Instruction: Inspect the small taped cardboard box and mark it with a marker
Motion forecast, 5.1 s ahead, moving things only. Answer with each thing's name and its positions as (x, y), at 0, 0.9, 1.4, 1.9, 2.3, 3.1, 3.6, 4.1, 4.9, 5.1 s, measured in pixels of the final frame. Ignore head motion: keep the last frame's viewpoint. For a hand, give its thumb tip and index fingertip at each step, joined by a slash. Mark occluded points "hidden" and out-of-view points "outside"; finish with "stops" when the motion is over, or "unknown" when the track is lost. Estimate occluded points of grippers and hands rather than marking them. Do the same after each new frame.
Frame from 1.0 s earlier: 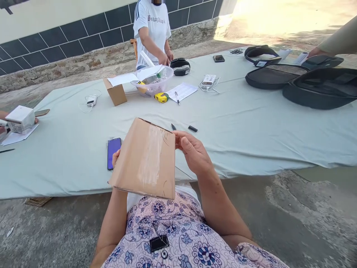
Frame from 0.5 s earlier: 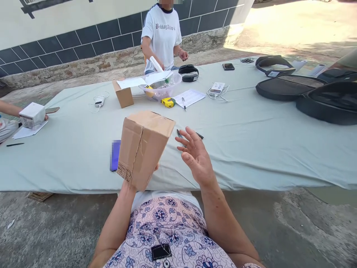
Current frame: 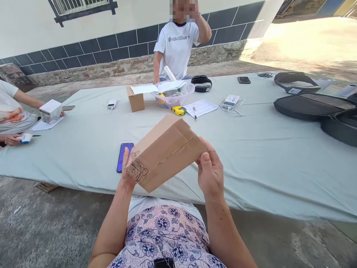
small taped cardboard box: (155, 149) (163, 143) (176, 145) (179, 146) (177, 142) (176, 143) (156, 143) (158, 141) (168, 146) (166, 144)

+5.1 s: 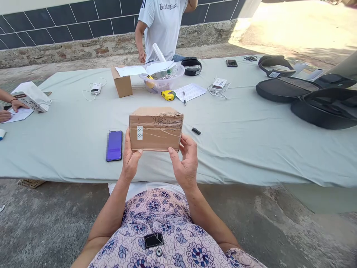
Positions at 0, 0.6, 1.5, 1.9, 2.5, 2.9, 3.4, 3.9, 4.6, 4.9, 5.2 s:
small taped cardboard box: (156, 130) (163, 130) (161, 131) (150, 130) (148, 133) (149, 133) (149, 133) (149, 132) (148, 129) (149, 127) (150, 124)
black marker pen: hidden hidden hidden hidden (178, 133) (201, 126) (176, 142) (180, 138) (182, 131) stops
left hand: (142, 149)/(126, 126) (148, 153)/(134, 130) (149, 152)/(136, 129) (141, 146)/(127, 128) (141, 146)/(127, 129) (141, 147)/(127, 129) (142, 147)/(128, 129) (142, 147)/(127, 130) (140, 145)/(128, 130) (141, 142)/(134, 132) (143, 144)/(137, 134)
right hand: (170, 148)/(178, 134) (179, 142)/(190, 125) (175, 131)/(179, 124) (175, 131)/(175, 123) (182, 139)/(178, 134) (192, 137)/(195, 129) (175, 145)/(171, 143) (179, 142)/(175, 140) (178, 138)/(177, 132) (179, 141)/(178, 134) (163, 145)/(163, 132)

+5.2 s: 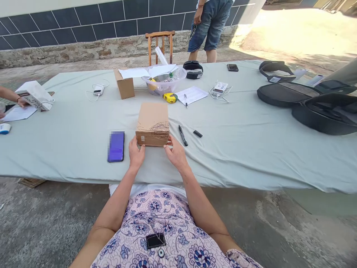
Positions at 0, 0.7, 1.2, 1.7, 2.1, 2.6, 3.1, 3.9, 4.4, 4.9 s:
smartphone with purple screen: (116, 147) (119, 145) (126, 147) (120, 141) (158, 145) (163, 146) (142, 140) (116, 145) hidden hidden
left hand: (145, 145)/(139, 135) (113, 145)/(115, 147) (118, 145)/(119, 146) (112, 142)/(110, 142) (148, 144)/(144, 143) (152, 146)/(147, 146) (130, 143)/(127, 142) (107, 136)/(107, 133) (129, 85)/(128, 78) (135, 88)/(133, 84)
right hand: (165, 146)/(165, 134) (174, 145)/(175, 138) (173, 146)/(174, 139) (164, 149)/(163, 144) (170, 158)/(162, 154) (159, 167)/(161, 163) (163, 163)/(163, 160) (167, 153)/(166, 150) (85, 242)/(81, 238) unknown

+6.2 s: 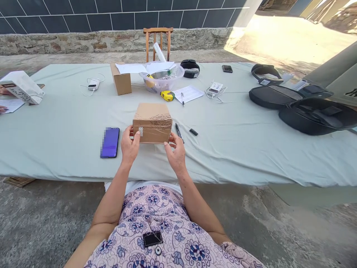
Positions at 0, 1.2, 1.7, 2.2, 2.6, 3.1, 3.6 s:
small taped cardboard box: (152, 124) (153, 135) (157, 139) (161, 138) (160, 135) (159, 138) (153, 133)
left hand: (138, 133)/(136, 126) (128, 134)/(127, 125) (140, 135)/(131, 123) (153, 136)/(135, 129) (157, 136)/(133, 133) (135, 130)/(132, 128) (165, 150)/(126, 115)
right hand: (164, 144)/(167, 132) (170, 155)/(180, 123) (181, 128)/(179, 119) (185, 130)/(181, 123) (161, 137)/(177, 127) (183, 135)/(177, 124) (165, 139)/(181, 118)

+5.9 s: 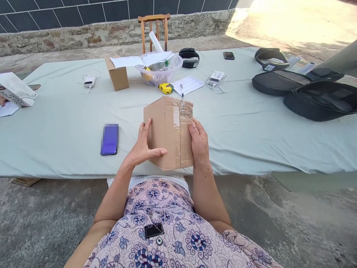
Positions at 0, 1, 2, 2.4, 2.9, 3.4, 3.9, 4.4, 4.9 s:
small taped cardboard box: (170, 132) (153, 123) (158, 120) (156, 111) (157, 102) (163, 119) (165, 124) (162, 129) (169, 142)
left hand: (167, 150)/(150, 119) (146, 127)/(134, 119) (145, 128)/(141, 115) (159, 138)/(145, 116) (150, 135)/(150, 124) (143, 132)/(142, 115) (167, 155)/(137, 113) (158, 150)/(137, 116) (156, 159)/(149, 121)
right hand: (190, 122)/(184, 117) (171, 134)/(186, 114) (178, 131)/(180, 121) (188, 128)/(187, 121) (192, 127)/(189, 124) (194, 126)/(187, 128) (198, 125)/(190, 130) (183, 129)/(185, 135) (196, 127)/(189, 123)

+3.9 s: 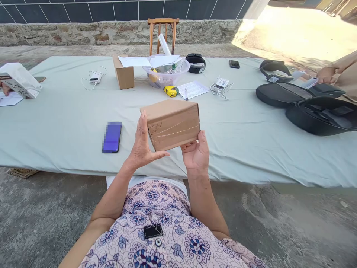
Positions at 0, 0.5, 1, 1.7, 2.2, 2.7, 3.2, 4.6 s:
small taped cardboard box: (170, 125) (167, 130) (173, 143) (176, 140) (165, 132) (169, 127) (169, 124) (166, 124)
left hand: (170, 156)/(144, 112) (160, 150)/(143, 115) (158, 160)/(156, 121) (161, 158)/(154, 116) (152, 148)/(141, 113) (159, 147)/(144, 111) (166, 144)/(142, 112) (153, 142)/(137, 110)
right hand: (204, 129)/(194, 134) (188, 132)/(188, 137) (201, 130)/(194, 127) (207, 130)/(195, 122) (181, 146)/(188, 117) (189, 138)/(191, 118) (166, 139)/(196, 118) (184, 139)/(191, 123)

